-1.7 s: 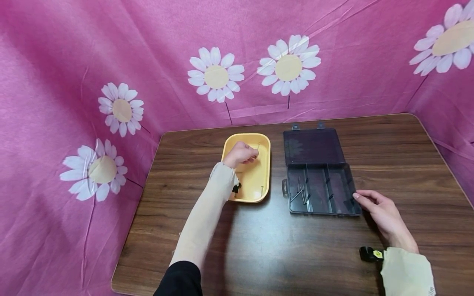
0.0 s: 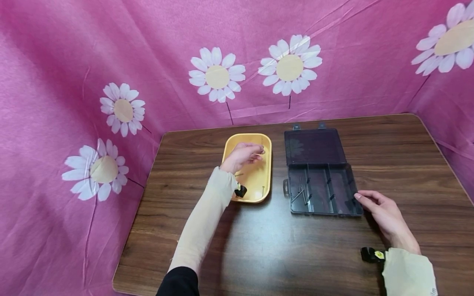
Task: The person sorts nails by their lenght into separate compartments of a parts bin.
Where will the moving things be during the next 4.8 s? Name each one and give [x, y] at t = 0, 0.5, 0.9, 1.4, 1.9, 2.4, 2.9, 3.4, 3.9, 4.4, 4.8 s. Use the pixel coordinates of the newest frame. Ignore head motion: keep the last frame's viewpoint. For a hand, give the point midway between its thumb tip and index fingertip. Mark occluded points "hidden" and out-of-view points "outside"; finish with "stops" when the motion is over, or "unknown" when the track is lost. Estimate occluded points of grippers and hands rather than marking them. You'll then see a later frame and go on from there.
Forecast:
long silver nail: [262, 144] [269, 144] [277, 145] [287, 149] [295, 154] [298, 158] [299, 164] [300, 169] [299, 172] stops
left hand: [268, 149] [278, 148] [284, 152] [295, 157] [304, 162] [307, 167] [307, 172] [308, 175] [308, 177] stops

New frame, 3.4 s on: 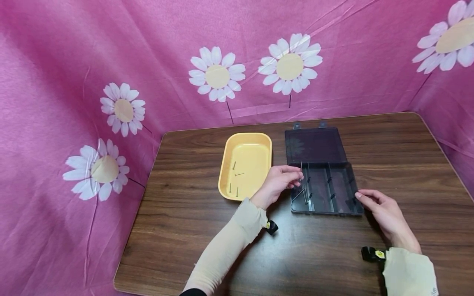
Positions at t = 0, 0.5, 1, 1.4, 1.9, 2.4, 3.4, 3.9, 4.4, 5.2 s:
left hand: [308, 174] [308, 176] [305, 177] [305, 178] [304, 178] [303, 178] [302, 174] [264, 166] [250, 186] [261, 199]

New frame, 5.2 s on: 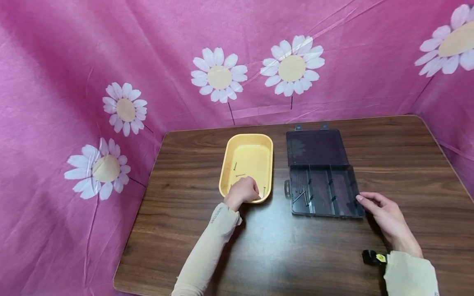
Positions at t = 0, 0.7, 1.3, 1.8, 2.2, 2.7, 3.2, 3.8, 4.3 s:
short dark nail: [264, 191] [264, 191] hidden hidden hidden hidden [265, 186] [265, 181] [265, 176]
left hand: [262, 200] [265, 197] [265, 191] [268, 190] [268, 190] [267, 191] [271, 187] [271, 184] [271, 179]

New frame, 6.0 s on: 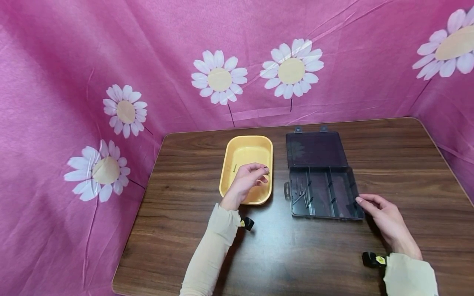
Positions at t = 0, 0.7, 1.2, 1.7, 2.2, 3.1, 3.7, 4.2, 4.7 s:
short dark nail: [267, 171] [272, 170] [278, 171] [284, 174] [294, 177] [306, 184] [310, 187] [314, 191] [316, 194]
left hand: [274, 171] [279, 170] [284, 171] [291, 173] [302, 177] [314, 184] [319, 186] [322, 190] [325, 193]

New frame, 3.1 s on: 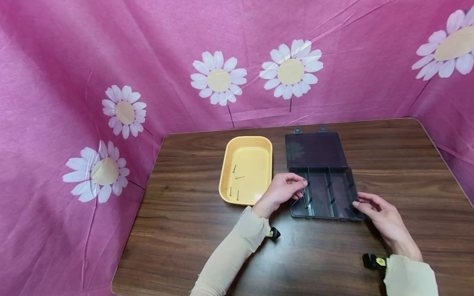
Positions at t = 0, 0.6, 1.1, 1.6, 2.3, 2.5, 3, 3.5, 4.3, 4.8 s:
short dark nail: [305, 184] [309, 187] [313, 191] [316, 195] [317, 196] [318, 197] [318, 199] [316, 198] hidden hidden
left hand: [314, 185] [318, 187] [322, 191] [324, 194] [326, 197] [326, 197] [325, 197] [324, 197] [307, 191] [273, 180]

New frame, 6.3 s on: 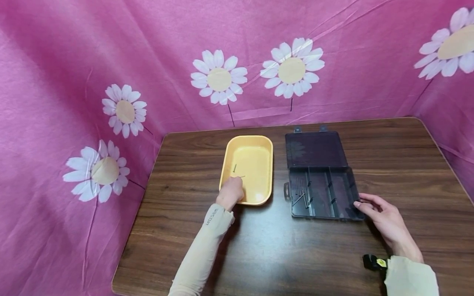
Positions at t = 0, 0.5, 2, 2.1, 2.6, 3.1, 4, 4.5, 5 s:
short dark nail: hidden hidden hidden [254, 191] [260, 187] [260, 185] [263, 184] [264, 181] [265, 179]
left hand: [242, 193] [245, 196] [253, 197] [256, 196] [264, 190] [264, 186] [270, 183] [270, 181] [272, 179]

